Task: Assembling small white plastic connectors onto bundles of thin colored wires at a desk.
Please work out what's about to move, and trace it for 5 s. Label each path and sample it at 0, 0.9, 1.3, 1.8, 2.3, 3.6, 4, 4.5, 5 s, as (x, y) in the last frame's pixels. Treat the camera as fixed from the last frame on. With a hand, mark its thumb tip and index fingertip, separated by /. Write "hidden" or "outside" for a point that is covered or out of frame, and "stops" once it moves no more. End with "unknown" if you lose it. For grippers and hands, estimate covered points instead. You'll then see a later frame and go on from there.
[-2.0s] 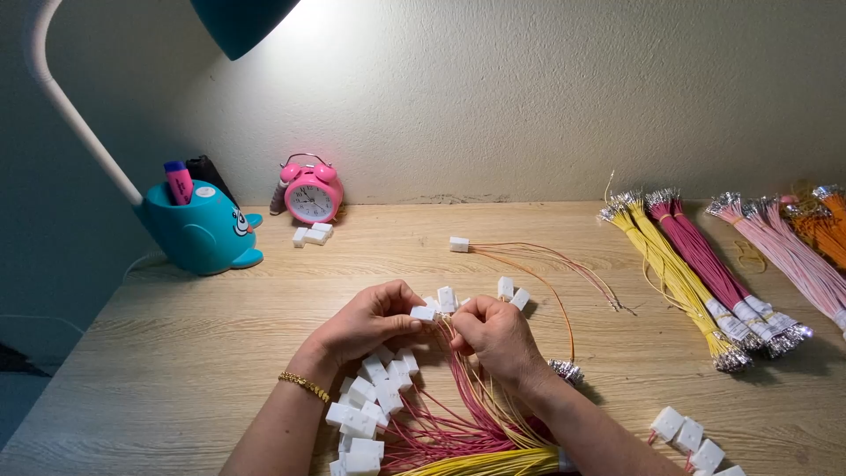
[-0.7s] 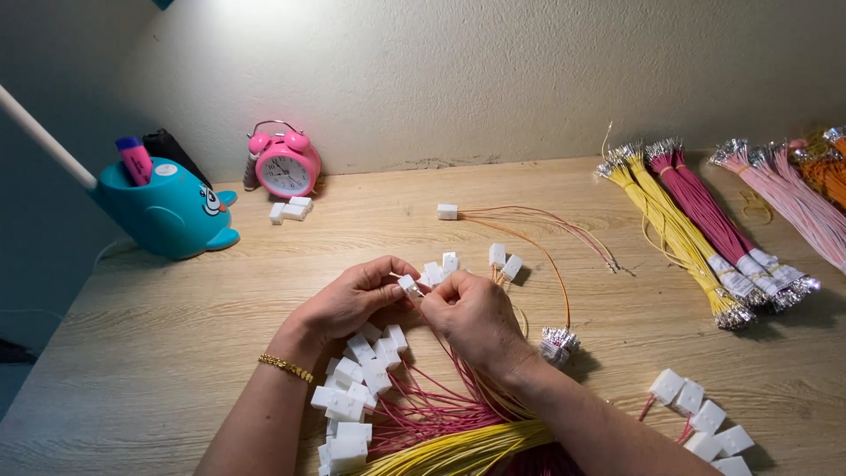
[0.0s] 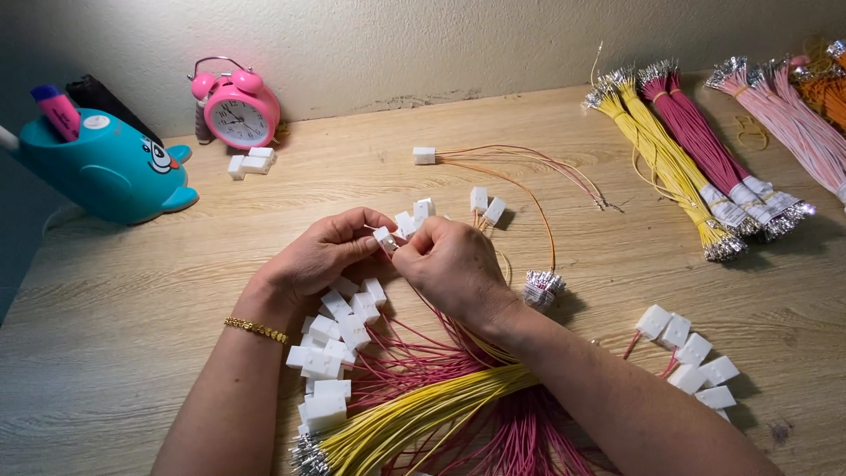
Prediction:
small white plastic connector: (385, 239) (363, 240) (361, 241) (365, 243) stops

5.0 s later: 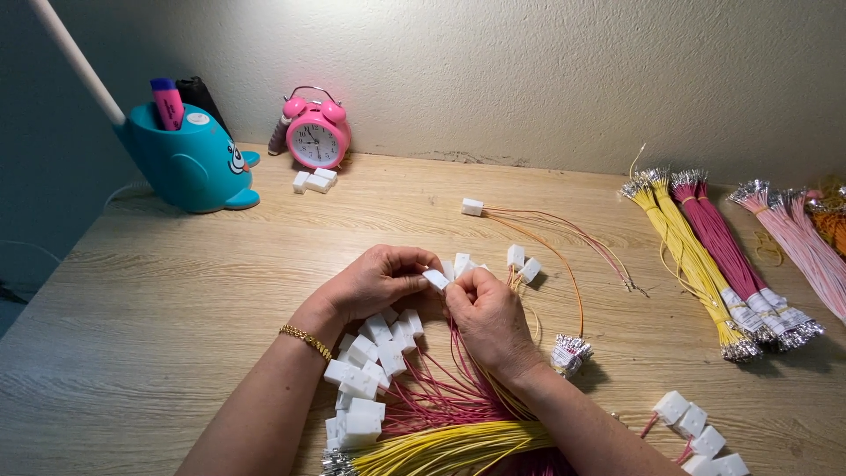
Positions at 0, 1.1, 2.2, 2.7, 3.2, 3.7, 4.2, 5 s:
small white plastic connector: (435, 279) (457, 270) stops
small white plastic connector: hidden (386, 313) hidden (415, 292) (441, 275) (429, 278) (427, 272) (424, 272)
left hand: (430, 282)/(443, 272) (427, 272)/(436, 262) (418, 310)/(436, 305) (426, 277)/(438, 272) (418, 296)/(444, 249) (428, 287)/(438, 279) (429, 280)/(436, 265) (428, 282)/(435, 271)
right hand: (452, 292)/(449, 301) (425, 356)/(443, 360) (451, 346)/(455, 348) (467, 310)/(474, 321) (467, 309)/(467, 323) (465, 319)/(466, 325) (456, 312)/(459, 319) (385, 462)/(396, 457)

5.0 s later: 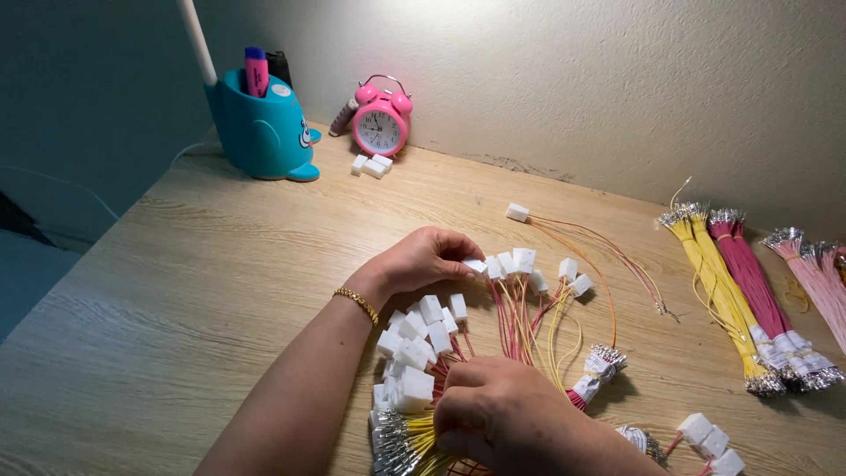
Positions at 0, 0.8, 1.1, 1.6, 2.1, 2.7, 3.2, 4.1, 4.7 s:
thin yellow wire: hidden (448, 442) (444, 428) (464, 371) (461, 379) (532, 348) (535, 355) stops
right hand: (432, 432)/(444, 429) (463, 424)/(463, 431) (450, 420)/(454, 425) (469, 370)/(470, 373) (466, 378)/(469, 393) (514, 287)/(510, 297) (513, 287)/(519, 312) (511, 283)/(507, 298) (508, 279)/(510, 301)

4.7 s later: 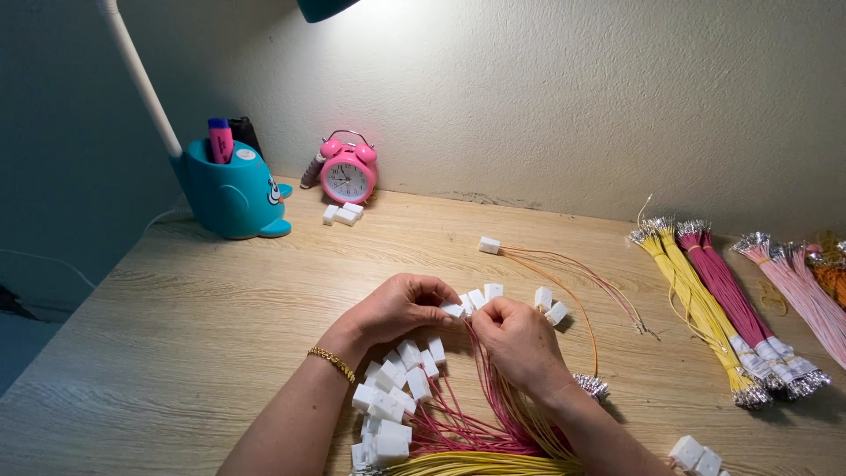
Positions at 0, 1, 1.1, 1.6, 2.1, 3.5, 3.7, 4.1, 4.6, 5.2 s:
thin yellow wire: (510, 394) (517, 404) (517, 405) (522, 417) (522, 415) (522, 411) (524, 413) (519, 410) (529, 425) (527, 418)
right hand: (478, 316)/(482, 339) (473, 319)/(479, 341) (472, 319)/(480, 341) (470, 319)/(474, 336) (467, 321)/(470, 336) (468, 327)/(468, 335) (467, 331)/(467, 339) (469, 317)/(473, 333) (468, 325)/(473, 343) (469, 327)/(474, 343)

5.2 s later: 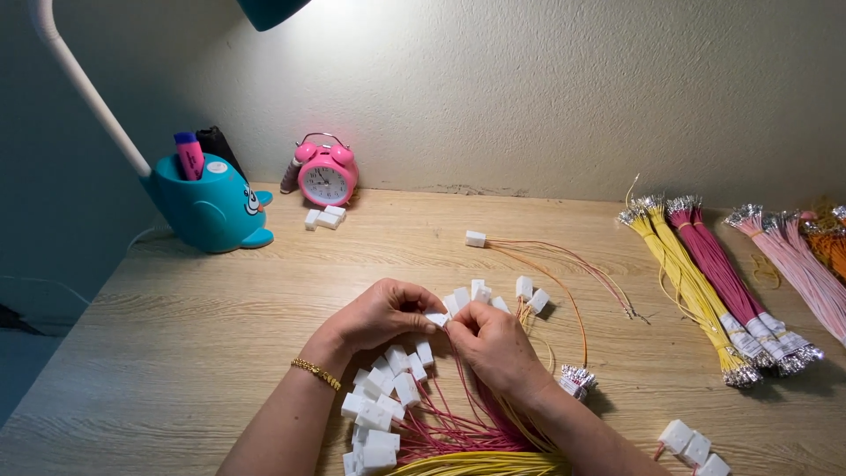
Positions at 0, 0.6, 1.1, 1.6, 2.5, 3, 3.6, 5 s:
small white plastic connector: (438, 320) (447, 313) (481, 299) stops
small white plastic connector: (424, 353) (424, 353) (424, 353) (430, 357) (433, 332) (435, 318) stops
left hand: (438, 328)/(444, 321) (432, 322)/(444, 285) (424, 329)/(440, 323) (453, 345)/(450, 332) (455, 355)/(443, 347) (437, 313)/(451, 302) (431, 320)/(448, 297) (431, 331)/(443, 319)
right hand: (452, 326)/(457, 341) (450, 348)/(451, 358) (429, 381)/(449, 384) (446, 377)/(459, 380) (449, 379)/(465, 370) (457, 353)/(458, 369) (458, 340)/(467, 355) outside/(417, 472)

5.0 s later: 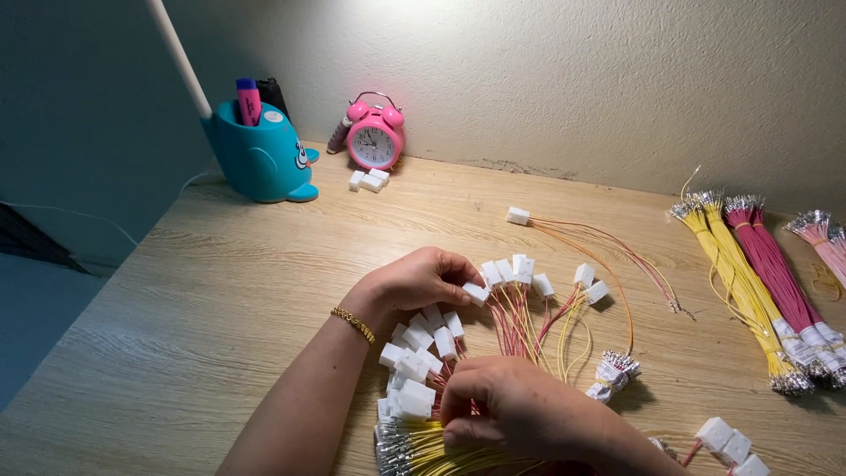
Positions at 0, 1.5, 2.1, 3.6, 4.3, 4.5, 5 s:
thin yellow wire: (447, 430) (542, 369) stops
right hand: (441, 439)/(450, 427) (515, 302)/(524, 328) (520, 302)/(526, 324) (512, 303)/(510, 319) (504, 306)/(506, 320) (500, 304)/(502, 320) (499, 303)/(500, 315)

